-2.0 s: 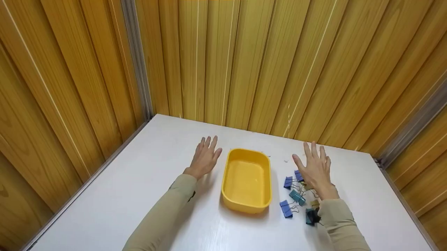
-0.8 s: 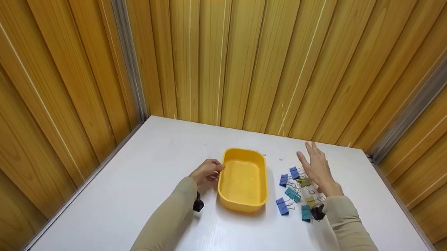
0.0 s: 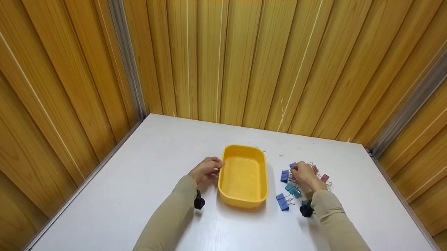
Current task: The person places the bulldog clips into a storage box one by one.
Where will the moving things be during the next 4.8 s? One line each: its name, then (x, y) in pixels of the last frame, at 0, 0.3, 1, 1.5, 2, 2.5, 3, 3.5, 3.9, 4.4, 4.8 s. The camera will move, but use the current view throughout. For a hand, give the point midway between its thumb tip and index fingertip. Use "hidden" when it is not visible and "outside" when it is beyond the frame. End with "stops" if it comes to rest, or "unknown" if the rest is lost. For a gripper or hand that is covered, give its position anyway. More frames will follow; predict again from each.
blue bulldog clip: (285, 176) (285, 177) (283, 168) (276, 163) (264, 161) (252, 160) (240, 164) (237, 169) (234, 173) stops
right hand: (296, 173) (295, 174) (294, 166) (285, 160) (273, 157) (261, 157) (249, 161) (245, 165) (253, 162) (295, 159) (302, 162)

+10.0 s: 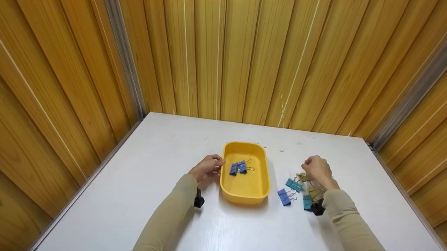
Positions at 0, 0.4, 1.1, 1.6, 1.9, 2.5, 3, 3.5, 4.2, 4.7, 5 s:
yellow bulldog clip: (305, 177) (305, 177) (304, 177) (304, 175) (303, 173) (301, 165) (295, 160) (286, 157) (266, 155) (255, 158) (252, 161)
right hand: (308, 167) (311, 175) (312, 175) (309, 177) (308, 175) (305, 167) (299, 163) (290, 159) (271, 157) (259, 161) (256, 164)

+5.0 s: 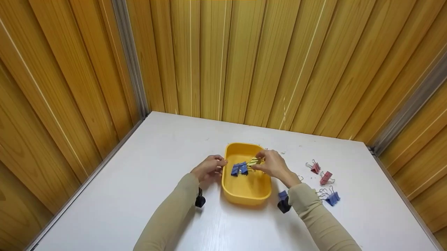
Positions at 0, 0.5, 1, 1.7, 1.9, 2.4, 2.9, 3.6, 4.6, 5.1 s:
yellow bulldog clip: (254, 162) (253, 166) (246, 176) stops
teal bulldog clip: (294, 187) (294, 187) (294, 187) (294, 187) (294, 187) (295, 187) (295, 187) (294, 187) (285, 172) (278, 165)
right hand: (257, 165) (258, 167) (279, 164) (299, 178) (301, 179) (301, 177) (300, 178) (301, 178) (293, 164) (286, 157)

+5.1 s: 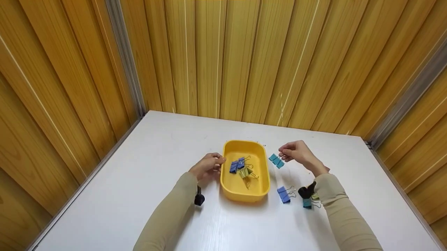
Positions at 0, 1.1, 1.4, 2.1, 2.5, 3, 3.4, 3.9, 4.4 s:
teal bulldog clip: (277, 161) (253, 161) (252, 171) stops
blue bulldog clip: (284, 195) (284, 195) (284, 195) (284, 195) (284, 194) (283, 189) (284, 179) (278, 164) (267, 156)
right hand: (284, 154) (260, 152) (264, 150) (282, 181) (284, 197) (285, 191) (284, 180) (277, 167) (266, 159)

